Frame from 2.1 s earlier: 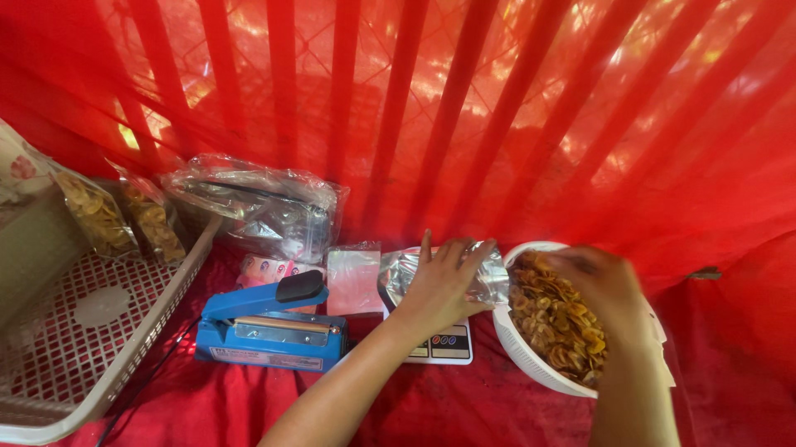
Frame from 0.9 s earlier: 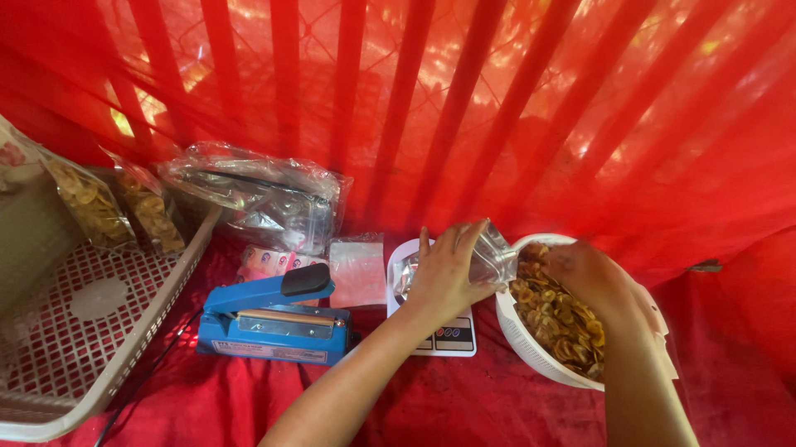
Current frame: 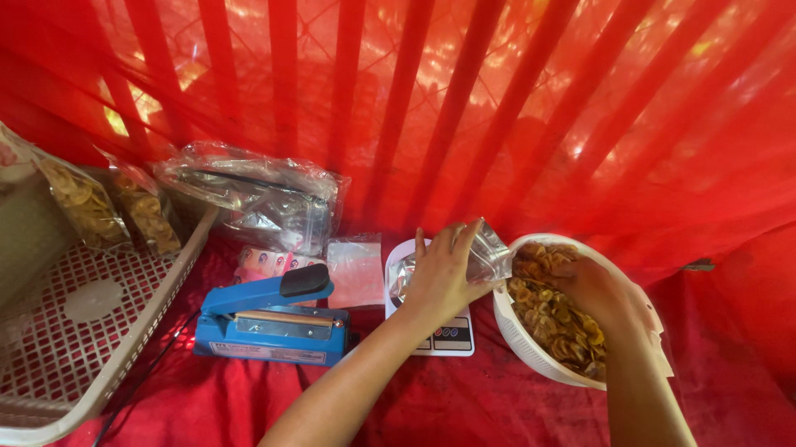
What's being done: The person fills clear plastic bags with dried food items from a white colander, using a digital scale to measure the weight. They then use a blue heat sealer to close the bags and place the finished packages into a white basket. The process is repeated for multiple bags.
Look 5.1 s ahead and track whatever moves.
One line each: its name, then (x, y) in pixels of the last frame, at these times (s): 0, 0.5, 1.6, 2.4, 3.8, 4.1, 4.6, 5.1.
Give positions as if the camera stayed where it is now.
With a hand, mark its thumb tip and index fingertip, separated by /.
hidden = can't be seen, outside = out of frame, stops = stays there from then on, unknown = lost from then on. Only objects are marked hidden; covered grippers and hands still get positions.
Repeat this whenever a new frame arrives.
left hand: (499, 287)/(474, 218) (500, 299)/(484, 231) (503, 303)/(487, 236) (496, 293)/(477, 226) (494, 287)/(467, 224) stops
right hand: (560, 274)/(558, 272) (568, 260)/(565, 252) (546, 256)/(542, 254) (561, 258)/(567, 257) (535, 251)/(545, 255) (534, 233)/(529, 228) (553, 283)/(547, 269) (552, 266)/(545, 258)

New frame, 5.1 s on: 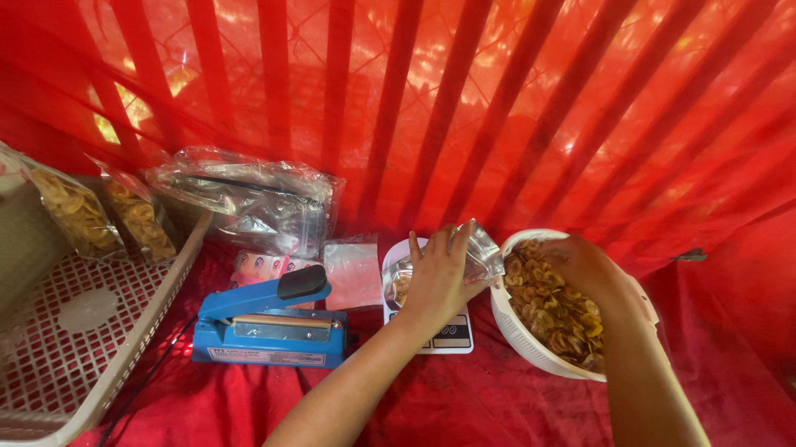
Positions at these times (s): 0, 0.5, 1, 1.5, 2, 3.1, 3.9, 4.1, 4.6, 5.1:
right hand: (550, 261)/(542, 253) (549, 249)/(546, 248) (553, 262)/(552, 262) (531, 236)/(533, 236) (553, 283)/(543, 269) (521, 240)/(509, 233) (518, 241)/(521, 241) (511, 262)/(519, 260) (518, 233)/(517, 229) (530, 244)/(531, 248)

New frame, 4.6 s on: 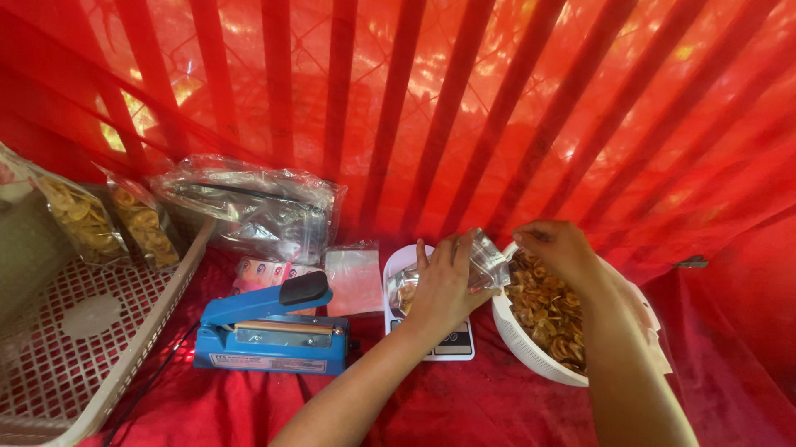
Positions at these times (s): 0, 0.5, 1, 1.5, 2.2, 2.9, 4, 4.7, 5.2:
right hand: (518, 239)/(518, 235) (530, 250)/(532, 254) (530, 232)/(532, 228) (549, 284)/(543, 267) (535, 272)/(534, 258) (529, 250)/(524, 249) (553, 260)/(548, 258) (547, 253)/(542, 260) (516, 237)/(514, 236)

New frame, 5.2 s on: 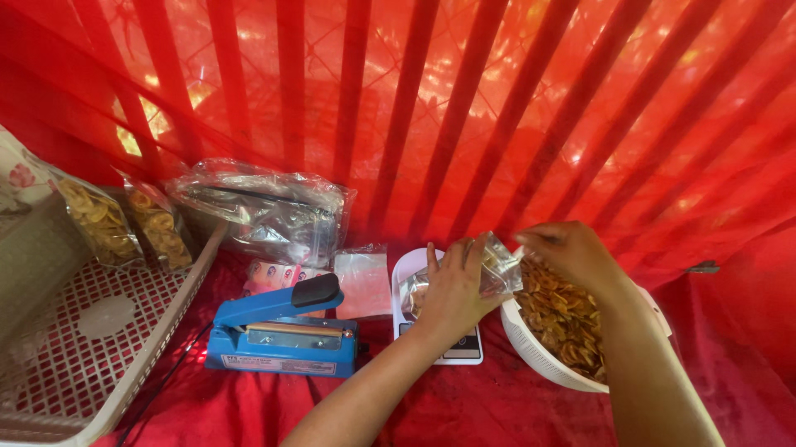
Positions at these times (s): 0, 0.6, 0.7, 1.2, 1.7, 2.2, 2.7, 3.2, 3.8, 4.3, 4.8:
right hand: (526, 241)/(523, 239) (559, 253)/(563, 254) (555, 244)/(554, 244) (540, 269)/(540, 264) (570, 257)/(563, 253) (523, 248)/(515, 238) (552, 294)/(544, 270) (602, 278)/(598, 269) (589, 278)/(589, 276) (580, 268)/(583, 263) (576, 326)/(577, 307)

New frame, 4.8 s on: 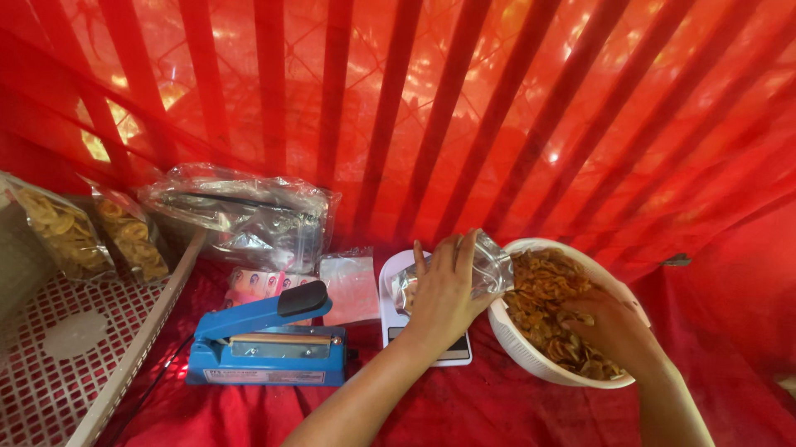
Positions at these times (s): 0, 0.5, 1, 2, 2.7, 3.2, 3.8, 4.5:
clear and silver plastic pouch: (455, 274) (457, 274) (458, 274) (466, 278) (468, 280) (468, 286) (466, 279) (462, 274)
left hand: (498, 295)/(471, 228) (498, 295)/(472, 229) (498, 297)/(473, 230) (509, 302)/(483, 235) (510, 306)/(485, 240) (512, 308)/(489, 242) (508, 302)/(482, 236) (500, 296)/(476, 231)
right hand: (565, 324)/(565, 305) (588, 278)/(577, 268) (598, 316)/(608, 316) (597, 344)/(581, 324) (550, 276)/(549, 265) (563, 263)/(559, 259) (549, 278)/(540, 274) (551, 287)/(544, 270)

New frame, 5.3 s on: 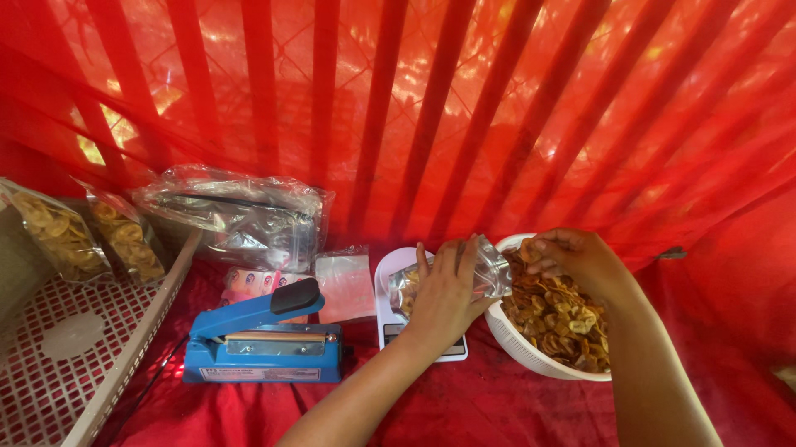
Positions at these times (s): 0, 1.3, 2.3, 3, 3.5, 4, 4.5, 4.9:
left hand: (495, 300)/(472, 235) (488, 288)/(461, 222) (490, 292)/(464, 229) (492, 296)/(467, 232) (494, 299)/(469, 234) (497, 299)/(476, 238) (492, 295)/(467, 229) (493, 293)/(469, 227)
right hand: (540, 241)/(530, 246) (578, 277)/(575, 277) (537, 259)/(539, 257) (552, 275)/(554, 276) (550, 264)/(553, 266) (568, 262)/(567, 266) (550, 323)/(554, 268) (568, 280)/(563, 260)

